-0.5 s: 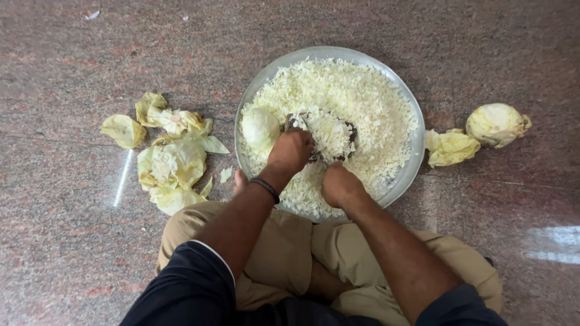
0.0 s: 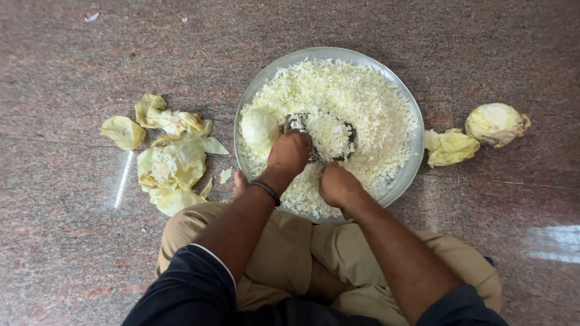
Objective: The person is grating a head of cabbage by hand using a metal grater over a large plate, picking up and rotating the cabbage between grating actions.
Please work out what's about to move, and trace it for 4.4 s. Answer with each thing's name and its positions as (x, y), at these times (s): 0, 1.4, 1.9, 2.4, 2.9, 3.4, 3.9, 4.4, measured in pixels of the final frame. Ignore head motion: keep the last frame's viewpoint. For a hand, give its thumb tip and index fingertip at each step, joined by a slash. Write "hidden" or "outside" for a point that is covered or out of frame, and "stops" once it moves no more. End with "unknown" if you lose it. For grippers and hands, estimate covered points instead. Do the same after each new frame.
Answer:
kitchen knife with wooden handle: (320, 158) (325, 159) (343, 155) (326, 156) (324, 162) (323, 166) (316, 169) (331, 170)
left hand: (309, 145)/(307, 145) (298, 142)/(296, 137) (329, 155)/(312, 116) (308, 152)/(307, 136) (299, 151)/(301, 144) (298, 148)/(296, 147) (297, 150)/(292, 150) (273, 118)/(273, 116)
right hand: (330, 181)/(333, 175) (328, 180)/(337, 185) (340, 171)/(350, 175) (329, 176)/(340, 173) (332, 183)/(339, 180) (330, 189)/(340, 185) (323, 189)/(334, 191) (333, 184)/(343, 193)

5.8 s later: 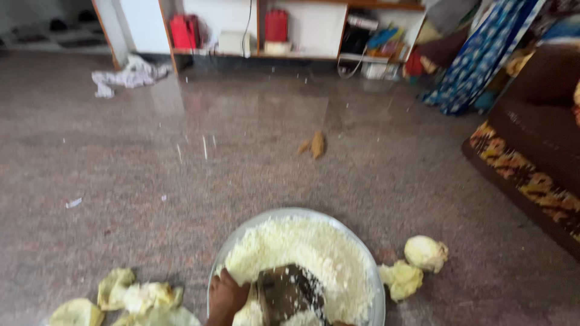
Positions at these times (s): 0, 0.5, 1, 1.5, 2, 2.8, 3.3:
kitchen knife with wooden handle: hidden hidden (312, 302) (308, 307) (307, 305) (288, 306) (282, 312)
peeled white cabbage half: (237, 277) (237, 280) (238, 280) (257, 283) (280, 285) (274, 291) (271, 293)
left hand: (250, 284)/(221, 266) (251, 290)/(219, 265) (251, 287)/(215, 278) (263, 277)/(228, 267) (279, 301)/(259, 258) (272, 306)/(260, 276) (271, 305)/(258, 276)

